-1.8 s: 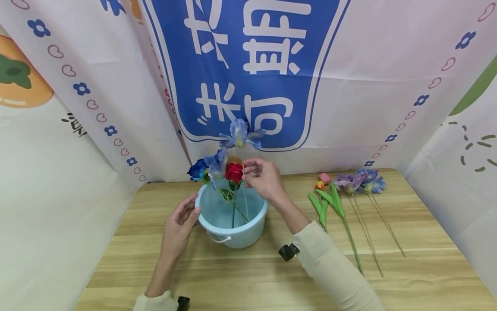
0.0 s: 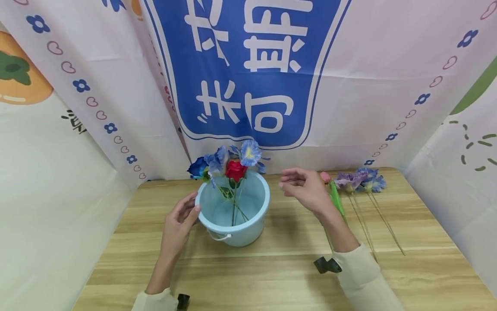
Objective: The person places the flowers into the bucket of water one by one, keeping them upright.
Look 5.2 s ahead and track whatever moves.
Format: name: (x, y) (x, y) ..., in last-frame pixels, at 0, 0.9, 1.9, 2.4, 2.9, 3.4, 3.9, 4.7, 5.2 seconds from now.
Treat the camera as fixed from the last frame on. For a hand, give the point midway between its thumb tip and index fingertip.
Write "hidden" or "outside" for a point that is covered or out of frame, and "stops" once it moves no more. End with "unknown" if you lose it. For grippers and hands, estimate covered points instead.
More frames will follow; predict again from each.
pink tulip with green leaves: (338, 202) (338, 202) (338, 202) (338, 202) (337, 210) (338, 206) (335, 198) (327, 192) (322, 184)
right hand: (274, 179) (321, 187) (339, 210) (336, 213) (335, 213) (337, 210) (334, 204) (326, 197) (321, 192)

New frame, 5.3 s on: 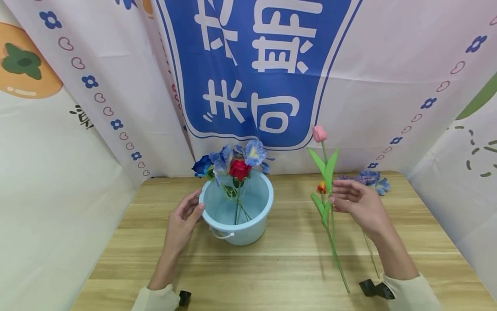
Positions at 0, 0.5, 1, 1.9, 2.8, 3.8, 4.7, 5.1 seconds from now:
pink tulip with green leaves: (328, 181) (318, 168) (305, 157) (283, 143) (258, 137) (246, 163) (254, 176) (254, 176)
right hand: (324, 191) (312, 179) (300, 169) (277, 155) (253, 149) (242, 172) (262, 175) (277, 177)

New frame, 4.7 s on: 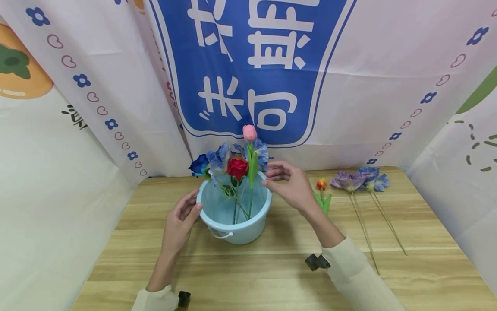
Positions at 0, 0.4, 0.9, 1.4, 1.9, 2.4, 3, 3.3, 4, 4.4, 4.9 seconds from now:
purple iris flower: (349, 182) (349, 182) (349, 182) (349, 182) (349, 182) (349, 182) (342, 184) (352, 171) (342, 140) (324, 124) (303, 114)
right hand: (260, 173) (275, 176) (302, 181) (330, 187) (350, 195) (353, 207) (351, 209) (351, 200) (332, 177) (315, 164) (294, 156)

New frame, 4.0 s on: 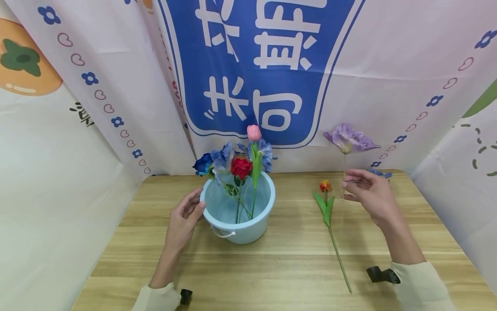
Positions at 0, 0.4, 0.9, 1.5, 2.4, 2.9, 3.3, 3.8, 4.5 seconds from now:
purple iris flower: (348, 141) (330, 124) (309, 114) (283, 99) (238, 113) (234, 128) (239, 134) (236, 146) (236, 146)
right hand: (336, 178) (319, 165) (298, 157) (272, 146) (236, 155) (233, 164) (237, 169) (249, 173) (279, 180)

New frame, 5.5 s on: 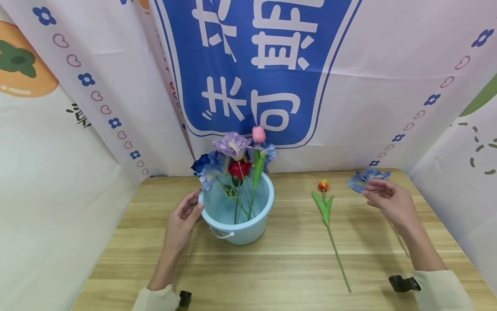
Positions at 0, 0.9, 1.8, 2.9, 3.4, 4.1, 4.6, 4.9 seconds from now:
blue iris flower: (369, 180) (369, 180) (371, 183) (364, 160) (353, 143) (328, 124) (304, 115) (293, 110)
right hand: (356, 187) (379, 202) (376, 203) (360, 188) (347, 177) (318, 162) (296, 155) (285, 151)

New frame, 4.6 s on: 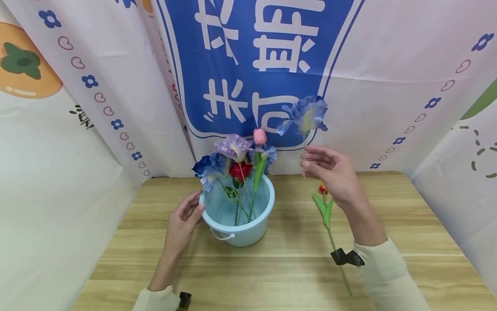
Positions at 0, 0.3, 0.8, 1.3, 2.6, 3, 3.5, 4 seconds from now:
blue iris flower: (305, 117) (294, 113) (274, 109) (258, 114) (251, 134) stops
right hand: (297, 157) (286, 152) (267, 148) (250, 151) (246, 169) (254, 170) (275, 174) (302, 179)

